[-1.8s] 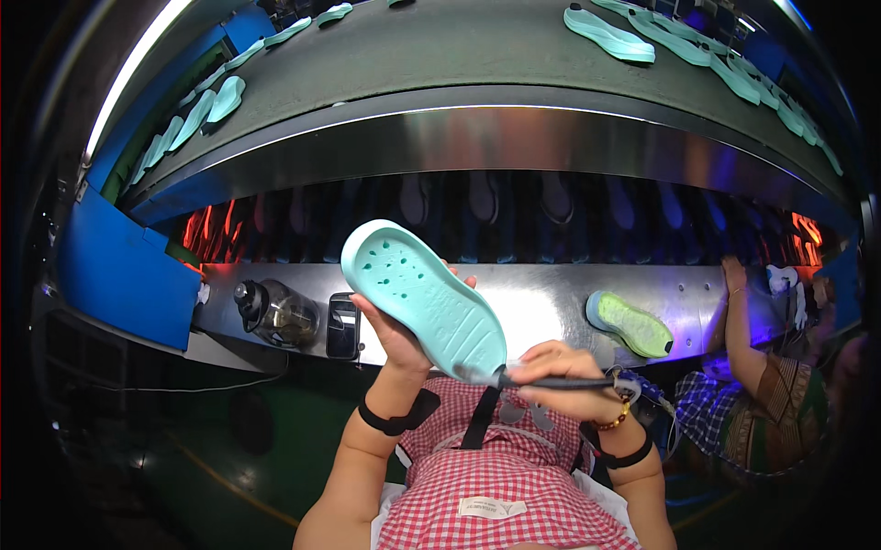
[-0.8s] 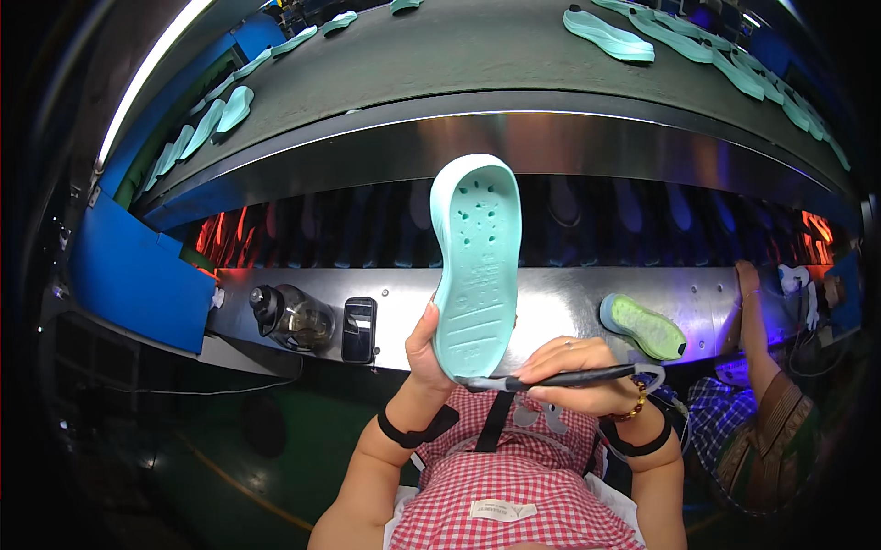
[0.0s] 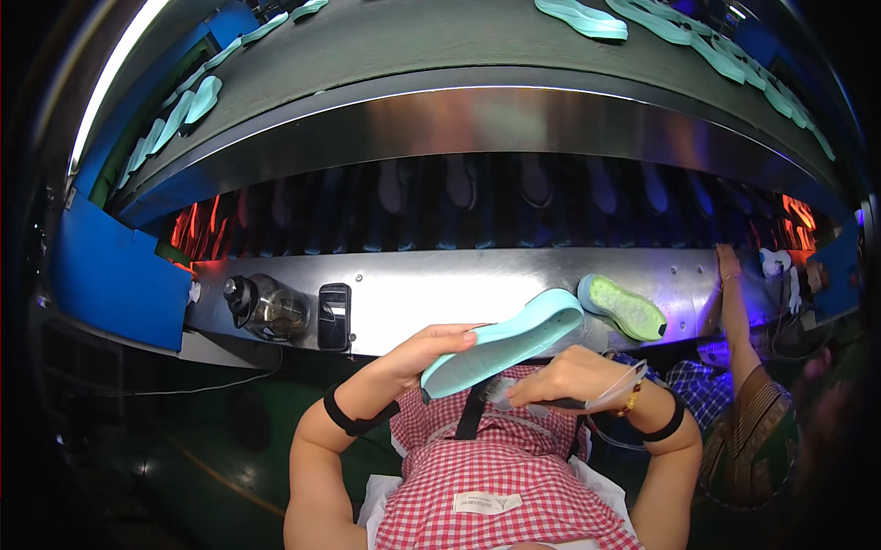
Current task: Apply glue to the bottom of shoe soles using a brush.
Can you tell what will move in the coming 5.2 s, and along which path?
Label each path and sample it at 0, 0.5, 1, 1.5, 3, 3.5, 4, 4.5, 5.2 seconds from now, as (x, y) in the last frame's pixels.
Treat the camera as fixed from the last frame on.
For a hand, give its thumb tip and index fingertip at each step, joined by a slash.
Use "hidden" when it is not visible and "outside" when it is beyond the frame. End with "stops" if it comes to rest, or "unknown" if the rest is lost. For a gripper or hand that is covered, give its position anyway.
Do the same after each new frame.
black glue brush with tube: (548, 400) (569, 365) (578, 292) (585, 315) (604, 314) (602, 316) (628, 316) (608, 300) (564, 295)
turquoise shoe sole: (502, 345) (491, 325) (503, 308) (394, 86) (347, 22) stops
turquoise shoe sole: (581, 16) (581, 16) (581, 16) (581, 16) (581, 16) (581, 16) (577, 22) (509, 86) (527, 296)
left hand: (477, 336)/(497, 332) (461, 322)/(476, 313) (458, 309)/(491, 307) (324, 119)/(370, 100) (566, 40)/(541, 4) (597, 53)/(580, 0) (583, 59)/(568, 47) (481, 169)/(496, 142) (494, 266)/(534, 260)
right hand: (539, 406)/(516, 400) (556, 375)/(540, 364) (570, 284)/(572, 269) (574, 317)/(567, 301) (599, 315)/(593, 304) (602, 316)/(596, 307) (630, 317)/(625, 305) (602, 304)/(600, 286) (553, 304)/(545, 289)

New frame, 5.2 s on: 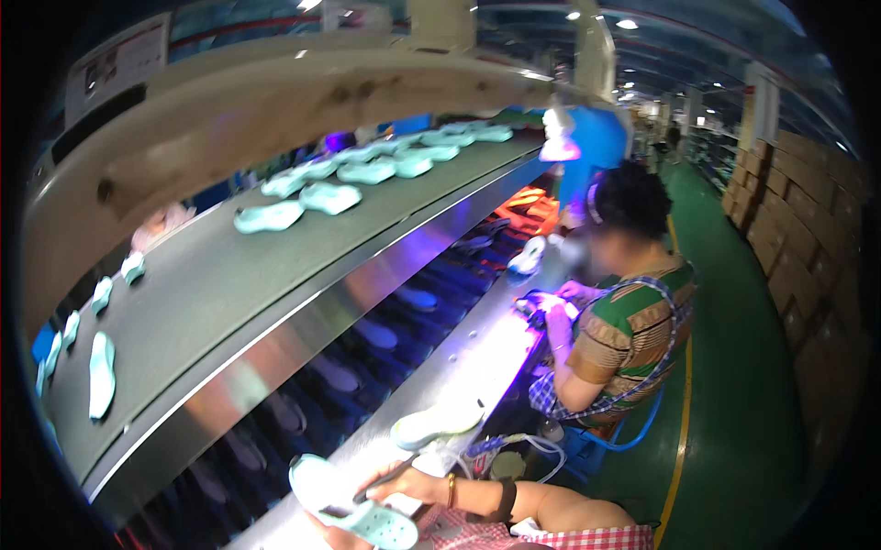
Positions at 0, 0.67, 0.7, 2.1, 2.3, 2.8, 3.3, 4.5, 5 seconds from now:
black glue brush with tube: (374, 484) (351, 463) (350, 471) (395, 516) (388, 493) (394, 510) (404, 508) (366, 505) (382, 529)
turquoise shoe sole: (352, 506) (371, 497) (369, 497) (292, 523) (288, 514) (310, 478) (383, 486) (343, 518) (322, 520)
left hand: (314, 506)/(336, 478) (319, 506)/(348, 474) (318, 507)/(346, 476) outside/(269, 495) (245, 547)/(262, 489) (299, 522)/(318, 487) (339, 508)/(368, 496) (283, 526)/(317, 485) (271, 534)/(297, 483)
right hand: (373, 496)/(359, 492) (345, 475)/(338, 468) (345, 483)/(337, 474) (397, 524)/(380, 519) (392, 511)/(375, 505) (392, 519)/(376, 515) (416, 519)/(398, 519) (368, 515)/(356, 508) (376, 534)/(362, 528)

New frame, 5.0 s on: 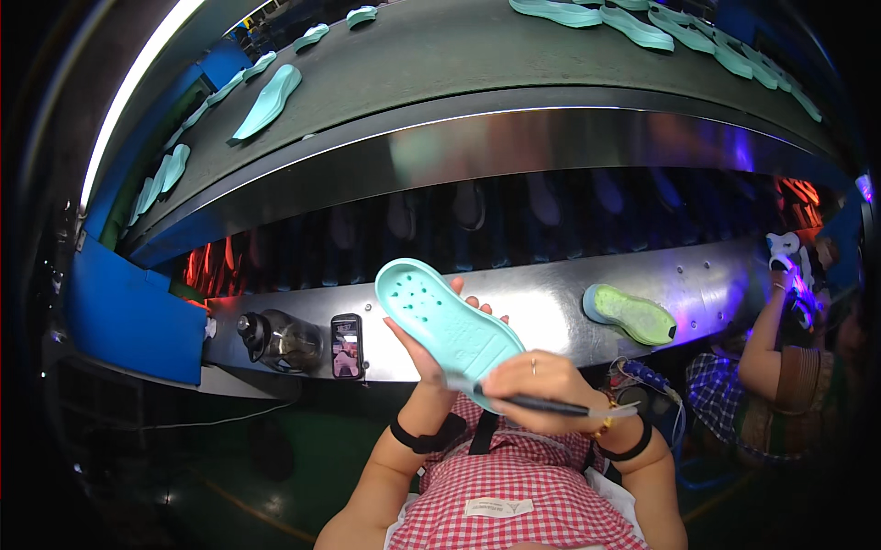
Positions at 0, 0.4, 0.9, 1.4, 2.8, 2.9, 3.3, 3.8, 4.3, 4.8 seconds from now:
black glue brush with tube: (516, 399) (558, 386) (539, 355) (541, 356) (571, 361) (569, 370) (534, 337) (534, 341) (580, 296) (555, 356)
turquoise shoe sole: (452, 331) (429, 320) (443, 280) (455, 265) (505, 336) (503, 339) (522, 315) (520, 317) (506, 309) (483, 263)
left hand: (387, 320)/(464, 284) (350, 320)/(432, 279) (392, 319)/(450, 279) (405, 305)/(462, 272) (473, 332)/(491, 338) (471, 330)/(488, 335) (487, 318)/(505, 320) (483, 321)/(501, 320) (470, 314)/(499, 310) (424, 285)/(457, 276)
right hand: (504, 399)/(498, 385) (541, 404)/(533, 392) (537, 366)/(530, 349) (526, 383)/(516, 366) (572, 371)/(558, 361) (567, 379)/(553, 368) (519, 338)/(511, 338) (521, 340)/(514, 339) (567, 294)/(564, 286) (572, 344)/(545, 346)

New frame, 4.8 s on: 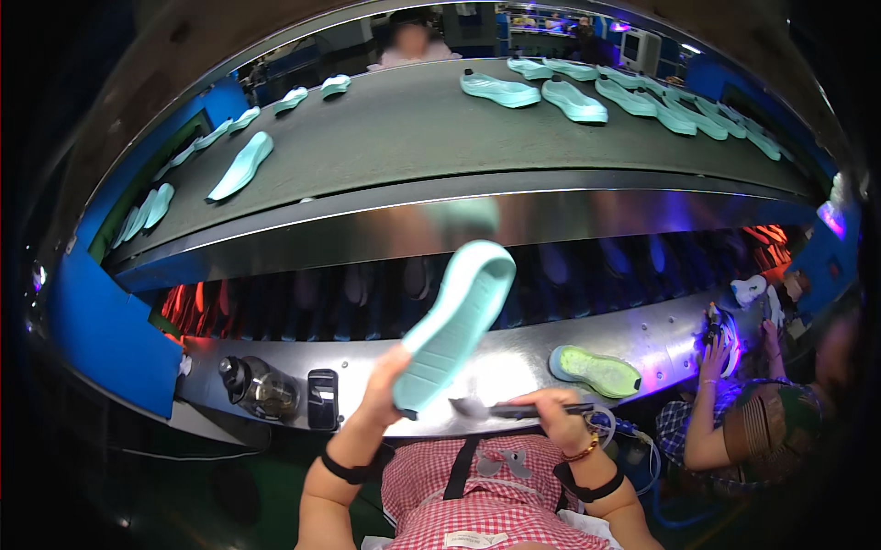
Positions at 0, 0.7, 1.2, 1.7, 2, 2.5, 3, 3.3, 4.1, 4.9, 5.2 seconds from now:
black glue brush with tube: (520, 410) (545, 384) (559, 383) (559, 395) (557, 396) (564, 379) (532, 383) (502, 353) (496, 397) (513, 426) (516, 424)
turquoise shoe sole: (454, 327) (308, 144) stops
turquoise shoe sole: (500, 91) (500, 91) (500, 91) (500, 91) (503, 119) (430, 199) (471, 389) (475, 394) (466, 391) (407, 372) (407, 365)
turquoise shoe sole: (574, 100) (574, 100) (574, 100) (585, 102) (573, 112) (530, 134) stops
left hand: (399, 345)/(430, 338) (290, 151)/(302, 154) (486, 135)/(474, 110) (572, 113)/(545, 92) (568, 138)/(534, 119) (416, 269)/(392, 234) (437, 382)/(479, 375) (433, 376)/(484, 370) (416, 373)/(465, 357) (344, 379)/(409, 337) (338, 380)/(407, 329)
right hand: (535, 399)/(511, 401) (566, 375)/(542, 374) (576, 374)/(556, 376) (576, 383)/(557, 386) (573, 387)/(554, 391) (562, 382)/(563, 371) (529, 385)/(527, 372) (494, 358)/(492, 348) (486, 410)/(480, 395) (508, 437)/(499, 421) (508, 431)/(501, 417)

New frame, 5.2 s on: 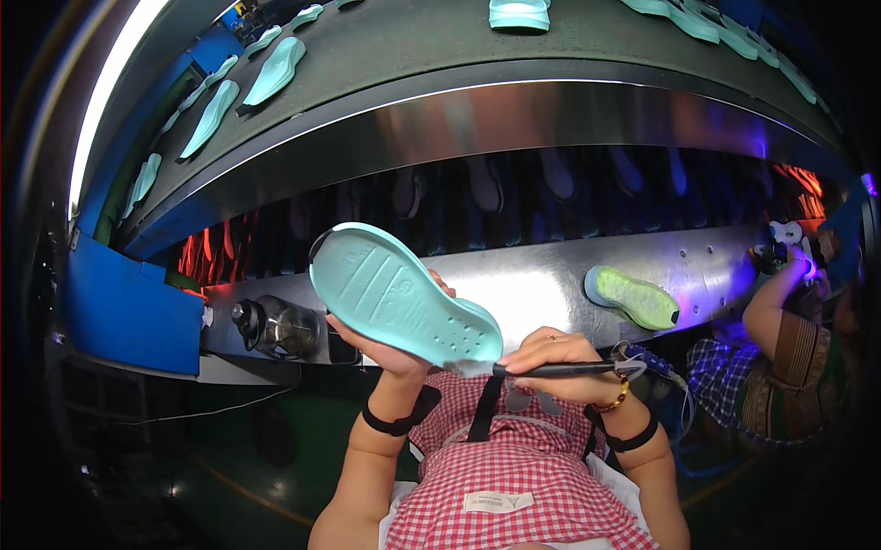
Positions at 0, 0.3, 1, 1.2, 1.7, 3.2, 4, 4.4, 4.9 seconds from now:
black glue brush with tube: (533, 368) (535, 339) (552, 383) (565, 367) (567, 405) (528, 375) (528, 343) stops
turquoise shoe sole: (403, 298) (428, 258) (517, 341) (508, 349) (465, 333) (438, 297) (455, 307) stops
left hand: (324, 324)/(399, 256) (377, 313)/(439, 268) (489, 336)/(519, 327) (475, 337)/(505, 333) (393, 304)/(449, 302) (360, 285)/(424, 241) (388, 294)/(443, 263) (393, 294)/(447, 271) (393, 291)/(442, 272)
right hand: (524, 377)/(515, 360) (531, 356)/(523, 340) (552, 399)/(535, 390) (563, 395)/(546, 387) (560, 416)/(550, 403) (515, 386)/(502, 370) (516, 354)/(508, 341) (515, 348)/(508, 339) (518, 343)/(511, 334)

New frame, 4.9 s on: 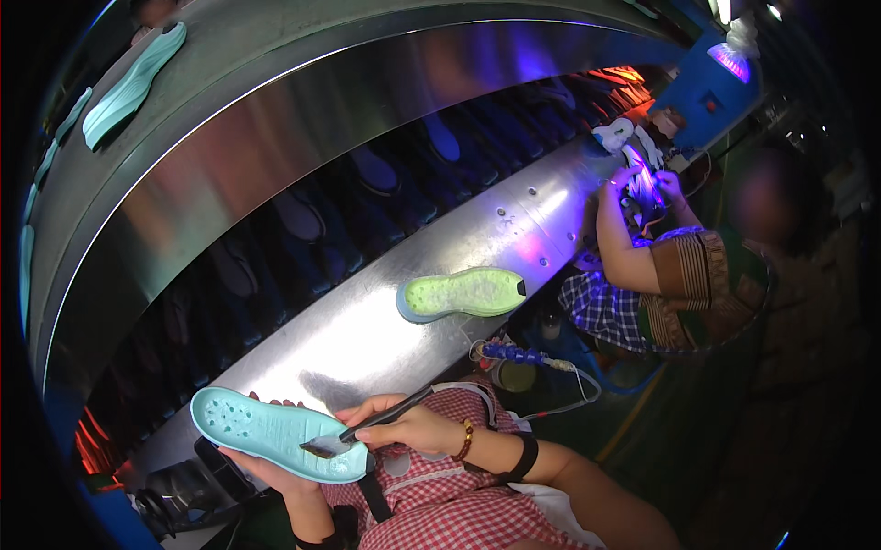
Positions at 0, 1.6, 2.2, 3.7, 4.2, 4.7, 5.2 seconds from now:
black glue brush with tube: (368, 425) (364, 428) (382, 480) (429, 476) (430, 442) (409, 377) (420, 362)
turquoise shoe sole: (279, 434) (260, 439) (237, 401) (350, 440) (329, 429) (331, 382) hidden
left hand: (223, 446)/(252, 396) (218, 472)/(229, 408) (231, 455)/(248, 397) (312, 446)/(343, 431) (300, 445)/(326, 423) (294, 408)/(324, 379) unknown
right hand: (362, 435)/(351, 426) (364, 438)/(349, 430) (376, 485)/(353, 477) (430, 475)/(405, 481) (430, 453)/(406, 450) (396, 374)/(385, 357) (426, 365)/(412, 353)

